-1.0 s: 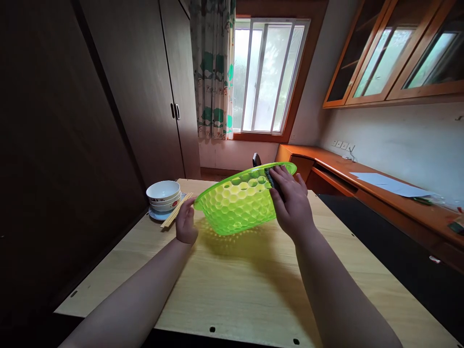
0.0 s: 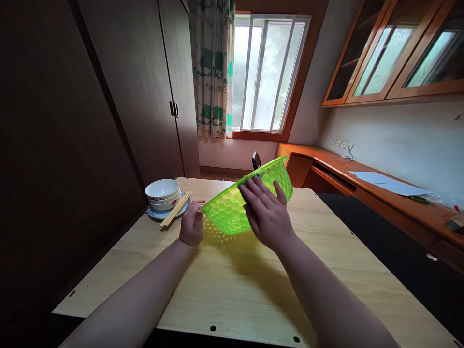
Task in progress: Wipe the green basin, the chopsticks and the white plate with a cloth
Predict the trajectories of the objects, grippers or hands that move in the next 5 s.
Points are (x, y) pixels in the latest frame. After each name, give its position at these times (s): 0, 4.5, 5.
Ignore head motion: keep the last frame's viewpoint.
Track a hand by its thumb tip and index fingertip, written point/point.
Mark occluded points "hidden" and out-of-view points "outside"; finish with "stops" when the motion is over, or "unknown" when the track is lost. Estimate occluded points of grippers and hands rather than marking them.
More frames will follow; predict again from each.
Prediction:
green plastic basin: (244, 198) (237, 202) (233, 201)
grey-blue cloth: (246, 184) (249, 187) (265, 178)
right hand: (248, 205)/(238, 184) (256, 199)/(247, 178) (269, 188)/(263, 168)

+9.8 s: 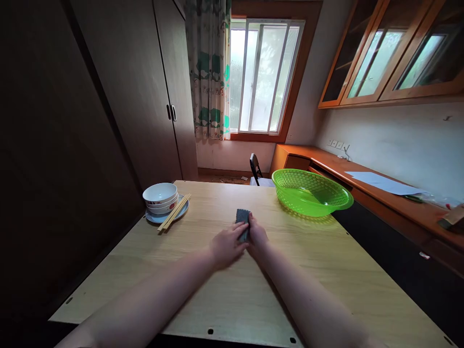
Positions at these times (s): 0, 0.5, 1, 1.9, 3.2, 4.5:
grey-blue cloth: (242, 223) (239, 221) (239, 220) (240, 218) (233, 218) (249, 218)
left hand: (245, 240)/(247, 225) (241, 214)/(236, 214) (232, 211)/(231, 212) (247, 221)/(248, 218) (232, 210)/(234, 211) (174, 216)/(174, 218)
right hand: (248, 212)/(244, 215) (238, 221)/(238, 211) (245, 216)/(241, 217) (246, 217)/(243, 216) (241, 222)/(243, 224) (251, 221)/(248, 220)

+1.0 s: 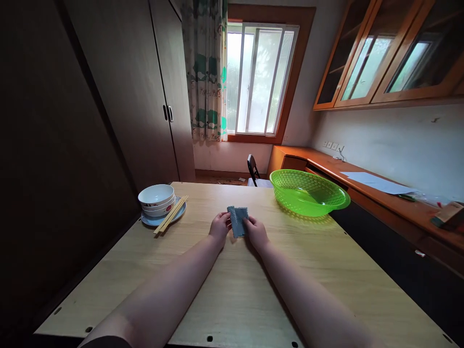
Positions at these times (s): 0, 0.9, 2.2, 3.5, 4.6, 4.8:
grey-blue cloth: (238, 220) (239, 219) (232, 219) (247, 218) (248, 211) (248, 210)
pair of wooden chopsticks: (172, 216) (172, 216) (172, 216) (175, 209) (226, 208) (229, 205)
left hand: (230, 211)/(229, 213) (246, 222)/(246, 219) (231, 211)/(232, 211) (170, 218)/(171, 220) (229, 215)/(229, 215) (230, 214)/(230, 214)
right hand: (243, 217)/(239, 217) (244, 218)/(242, 216) (239, 223)/(241, 225) (250, 222)/(247, 220) (248, 211)/(248, 211) (248, 206)/(247, 208)

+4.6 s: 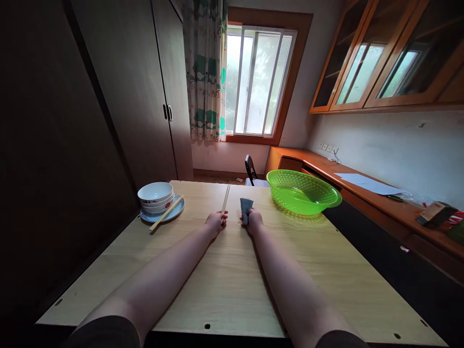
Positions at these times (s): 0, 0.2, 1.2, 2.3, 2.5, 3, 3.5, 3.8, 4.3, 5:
grey-blue cloth: (246, 209) (246, 207) (235, 214) (234, 219) (231, 217) (233, 215) (227, 207) (230, 210) stops
pair of wooden chopsticks: (225, 205) (228, 202) (242, 207) (238, 206) (236, 205) (237, 206) (230, 200) (238, 206) stops
left hand: (227, 212)/(227, 212) (229, 211)/(229, 211) (233, 218)/(232, 222) (232, 213)/(227, 223) (228, 209)/(224, 220) (230, 211)/(226, 219) (223, 206)/(221, 217) (230, 211)/(226, 221) stops
right hand: (246, 209)/(246, 209) (246, 204)/(245, 206) (233, 211)/(233, 213) (231, 213)/(230, 218) (231, 213)/(230, 213) (236, 207)/(235, 214) (228, 212)/(231, 221) (229, 211)/(228, 216) (235, 207)/(236, 213) (232, 208)/(234, 216)

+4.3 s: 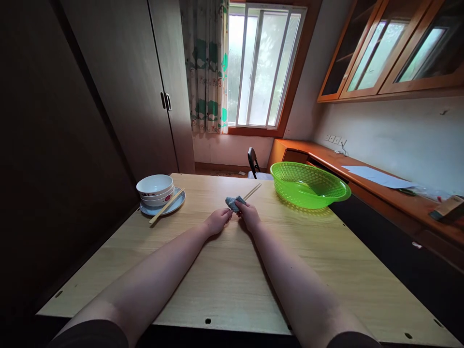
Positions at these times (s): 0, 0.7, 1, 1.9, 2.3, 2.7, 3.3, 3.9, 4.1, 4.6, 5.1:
grey-blue cloth: (234, 204) (232, 204) (244, 199) (235, 202) (231, 201) (233, 204) (248, 198) (243, 201) (259, 195) (242, 200) (263, 195)
left hand: (234, 210)/(230, 219) (231, 210)/(228, 218) (233, 211)/(228, 220) (226, 205)/(228, 212) (230, 208)/(230, 213) stops
right hand: (236, 200)/(237, 207) (233, 202)/(235, 210) (245, 195)/(244, 202) (238, 199)/(236, 207) (230, 207)/(230, 205) (234, 203)/(235, 207) (247, 195)/(248, 198) (242, 198)/(243, 202) (258, 192)/(258, 196) (242, 199)/(242, 202) (264, 191)/(264, 196)

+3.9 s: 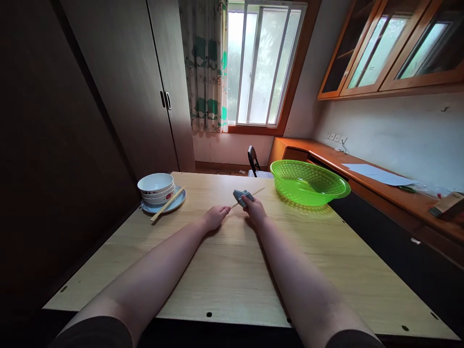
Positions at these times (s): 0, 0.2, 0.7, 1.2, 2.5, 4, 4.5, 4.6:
grey-blue cloth: (243, 198) (258, 193) (242, 198) (262, 192) (232, 200) (241, 199) (232, 199) (231, 200)
pair of wooden chopsticks: (244, 200) (245, 202) (242, 201) (244, 202) (226, 219) (225, 218) stops
right hand: (242, 195)/(243, 199) (258, 189)/(258, 193) (241, 196)/(242, 199) (264, 188)/(264, 194) (241, 199)/(237, 205) (243, 194)/(243, 200) (235, 202)/(234, 205) (233, 204)/(233, 205)

